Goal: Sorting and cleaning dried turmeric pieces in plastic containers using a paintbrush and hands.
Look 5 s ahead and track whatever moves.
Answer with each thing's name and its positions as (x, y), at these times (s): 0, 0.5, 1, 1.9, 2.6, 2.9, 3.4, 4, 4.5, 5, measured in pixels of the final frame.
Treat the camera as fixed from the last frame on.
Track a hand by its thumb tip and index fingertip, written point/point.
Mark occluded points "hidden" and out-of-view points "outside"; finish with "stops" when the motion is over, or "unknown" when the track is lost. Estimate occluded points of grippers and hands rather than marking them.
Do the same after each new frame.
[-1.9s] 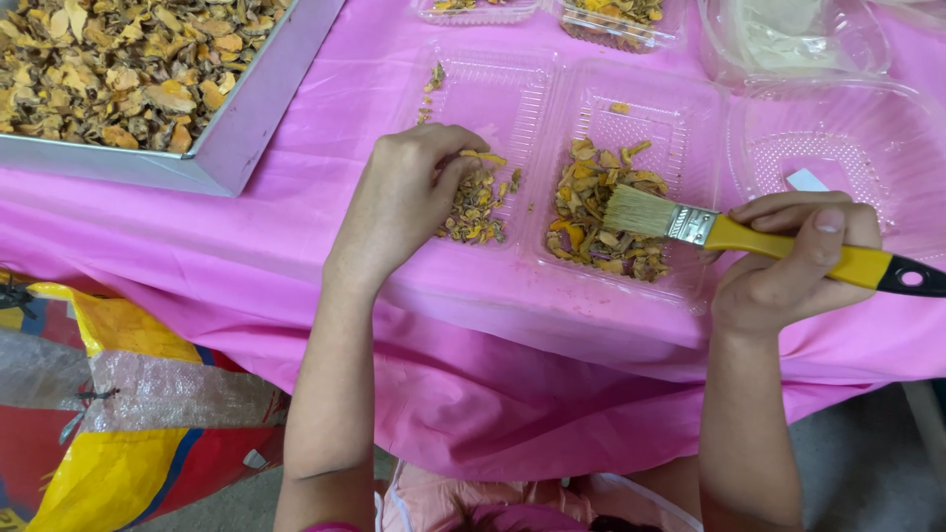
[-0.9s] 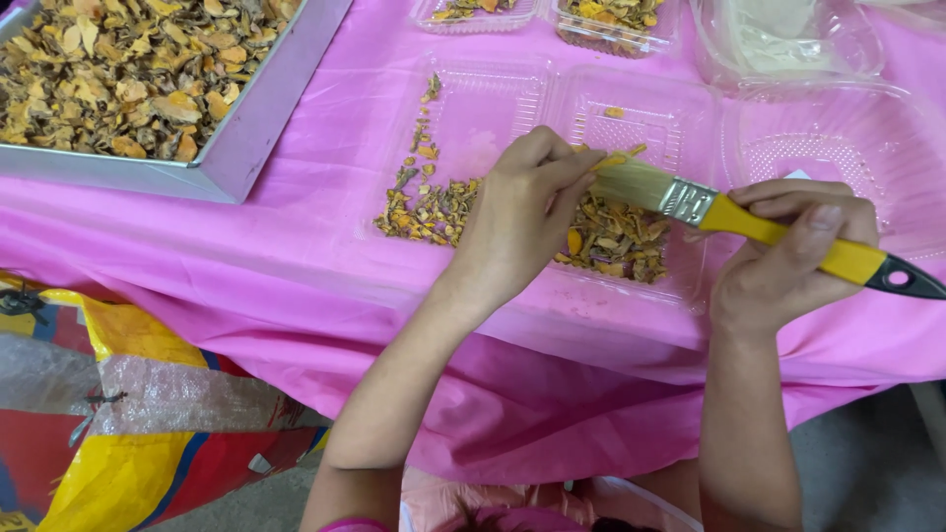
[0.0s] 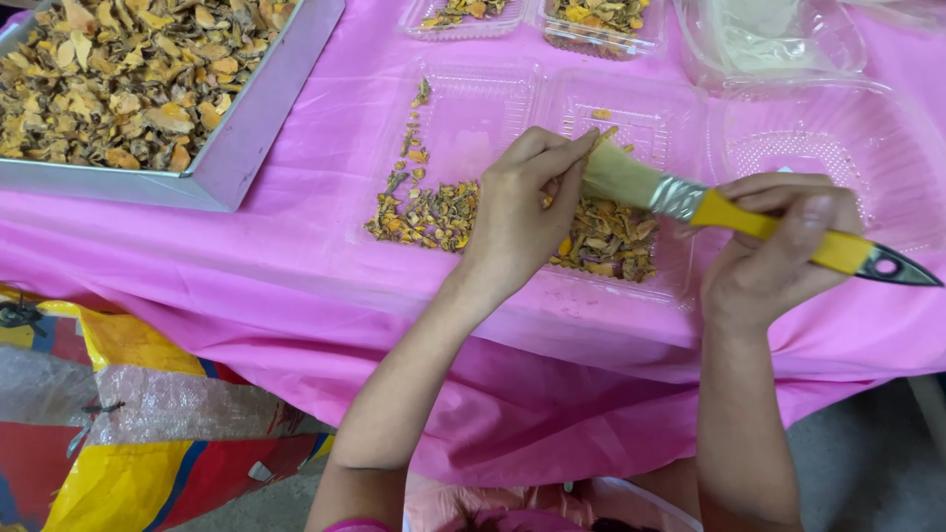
yellow-handled paintbrush: (732, 216) (727, 213) (734, 236) (791, 202) (784, 207) (758, 229) (764, 209) (764, 219) stops
long dried turmeric sliver: (606, 134) (601, 128) (603, 155) (622, 180) (612, 161) (614, 162) (614, 161) (606, 164) stops
left hand: (576, 163)/(599, 133) (597, 174)/(605, 169) (570, 188)/(602, 170) (596, 197)/(616, 177) (586, 180)/(595, 165) (589, 183)/(596, 168) (589, 181)/(596, 166) (584, 182)/(593, 166) (595, 191)/(608, 178) (594, 198)/(608, 177)
right hand: (819, 198)/(772, 202) (796, 199)/(761, 207) (807, 202)/(760, 225) (879, 218)/(844, 204) (875, 226)/(834, 213) (859, 211)/(807, 226) (858, 210)/(816, 201) (862, 204)/(808, 212) (875, 215)/(819, 219) (877, 221)/(817, 219)

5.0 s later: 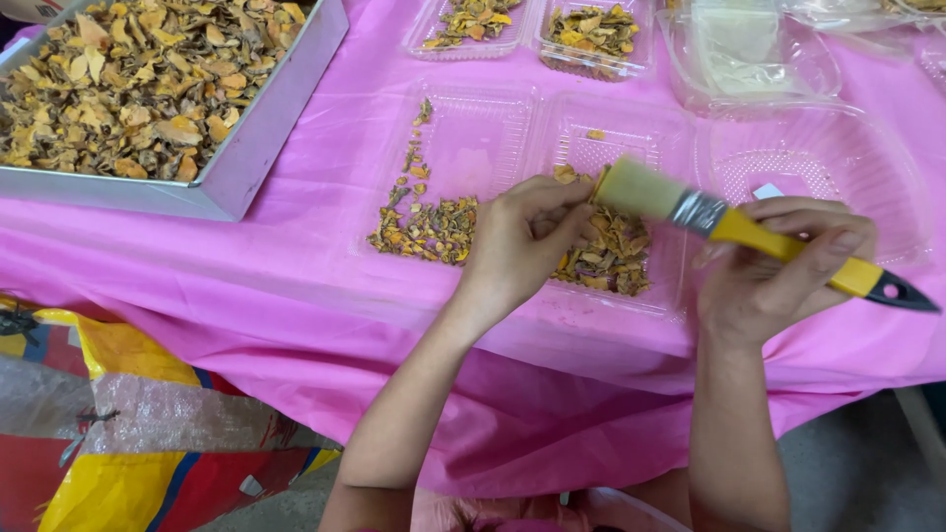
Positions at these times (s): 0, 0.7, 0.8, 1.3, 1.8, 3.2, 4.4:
yellow-handled paintbrush: (752, 233) (737, 249) (737, 249) (758, 226) (743, 245) (732, 247) (721, 246)
long dried turmeric sliver: (600, 180) (598, 182) (599, 182) (604, 178) (567, 167) hidden hidden
left hand: (587, 211)/(600, 191) (576, 219)/(603, 190) (576, 221)/(604, 195) (586, 209)/(602, 187) (555, 199)/(562, 162) (545, 198)/(549, 204) (453, 193)/(452, 162)
right hand: (851, 234)/(796, 233) (830, 226)/(769, 237) (830, 225)/(771, 239) (853, 229)/(784, 216) (861, 232)/(763, 244) (819, 222)/(754, 243) (795, 219)/(745, 241)

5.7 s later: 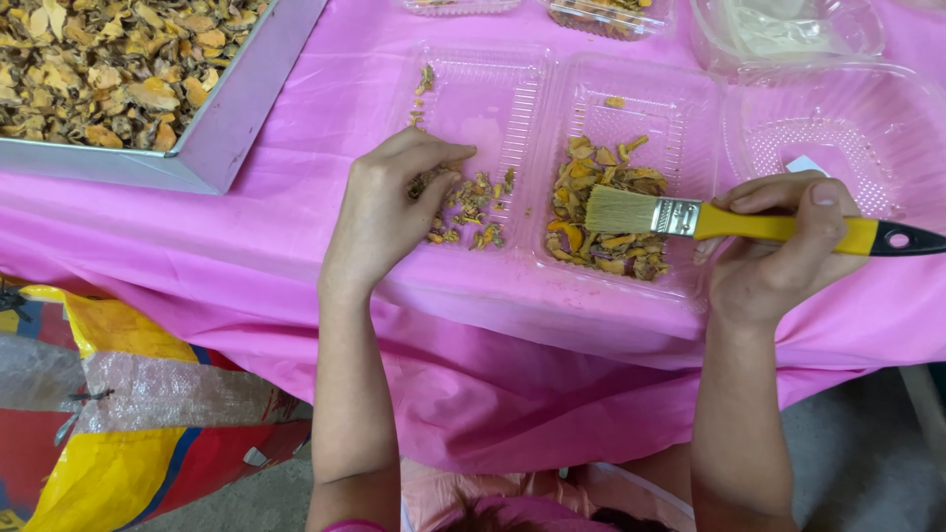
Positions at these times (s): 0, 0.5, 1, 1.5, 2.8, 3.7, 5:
yellow-handled paintbrush: (742, 225) (742, 227) (738, 227) (748, 231) (736, 242) (754, 230) (770, 235)
small brownish turmeric piece: hidden hidden hidden (520, 166) (601, 169) (595, 163) (602, 172)
left hand: (450, 174)/(472, 152) (472, 165)/(483, 149) (464, 175)/(482, 151) (532, 177)/(526, 146) (590, 176)/(601, 157) (580, 171)/(592, 151) (590, 181)/(602, 164)
right hand: (827, 191)/(754, 216) (819, 193)/(750, 218) (816, 189)/(747, 215) (831, 201)/(774, 225) (813, 204)/(764, 234) (848, 225)/(795, 229) (856, 227)/(803, 242)

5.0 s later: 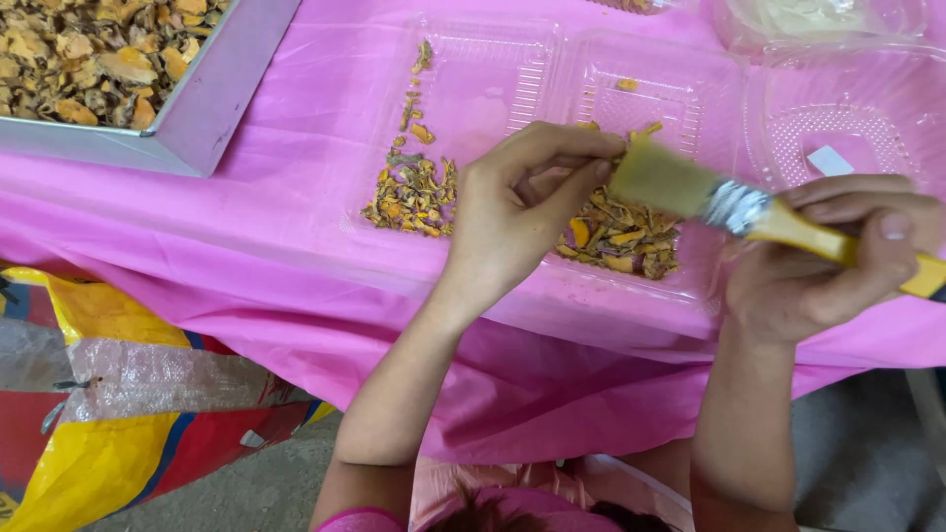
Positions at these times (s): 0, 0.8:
right hand: (891, 224)/(829, 238) (913, 214)/(848, 211)

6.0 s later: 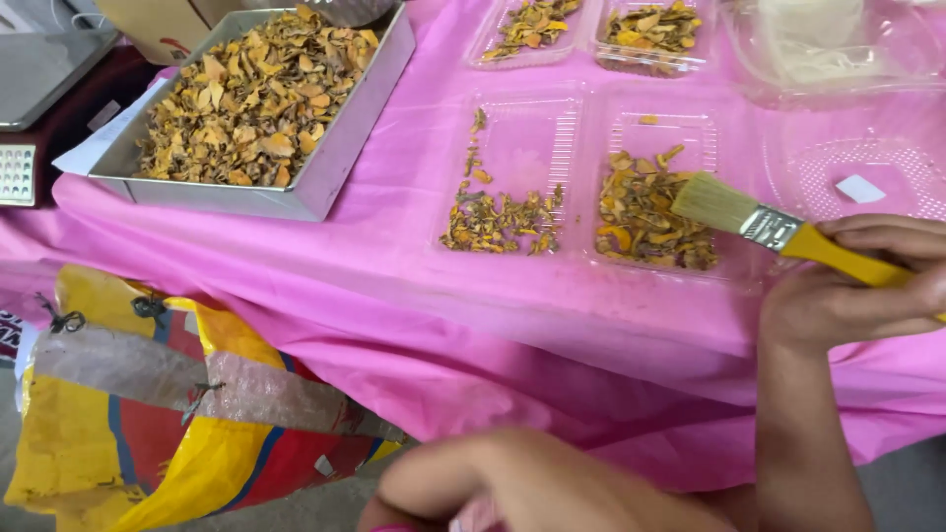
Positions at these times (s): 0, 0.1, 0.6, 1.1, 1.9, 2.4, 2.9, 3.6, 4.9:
yellow-handled paintbrush: (820, 248) (820, 249) (827, 249) (831, 252) (831, 244) (842, 246) (832, 259) (817, 262) (844, 259)
small orange turmeric piece: hidden hidden hidden (576, 159) (684, 155) (688, 159) hidden hidden hidden
left hand: outside (578, 416)/(618, 419) (491, 170)/(500, 168) (580, 163)/(578, 158) (666, 186)/(677, 169) (676, 181)/(689, 159) (537, 190)/(547, 173) (456, 220)/(459, 231) (667, 205)/(688, 182)
right hand: outside/(857, 255) outside/(863, 256) outside/(866, 247) outside/(864, 247) outside/(868, 244) outside/(888, 249) outside/(880, 263) outside/(867, 263) outside/(882, 260)

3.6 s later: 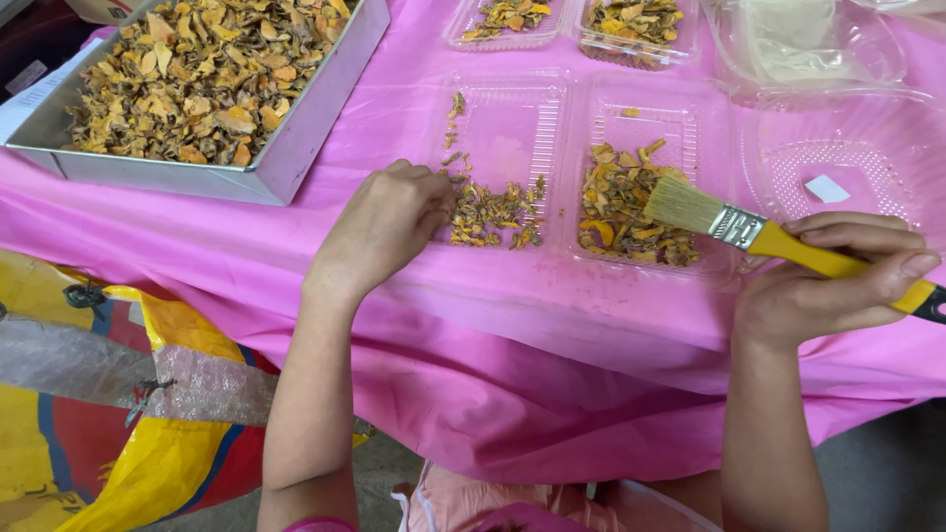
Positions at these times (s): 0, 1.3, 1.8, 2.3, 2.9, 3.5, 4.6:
yellow-handled paintbrush: (794, 248) (819, 245) (810, 247) (816, 243) (788, 248) (783, 250) (786, 256)
left hand: (434, 212)/(438, 223) (648, 193)/(668, 170) (650, 183)/(670, 170) (637, 157)/(671, 150) (445, 235)/(462, 205) (434, 194)/(462, 187) (537, 169)/(535, 167)
right hand: (922, 261)/(841, 248) outside/(854, 245) outside/(844, 248) outside/(856, 244) (924, 262)/(827, 244) (912, 259)/(819, 243) (919, 267)/(820, 248)

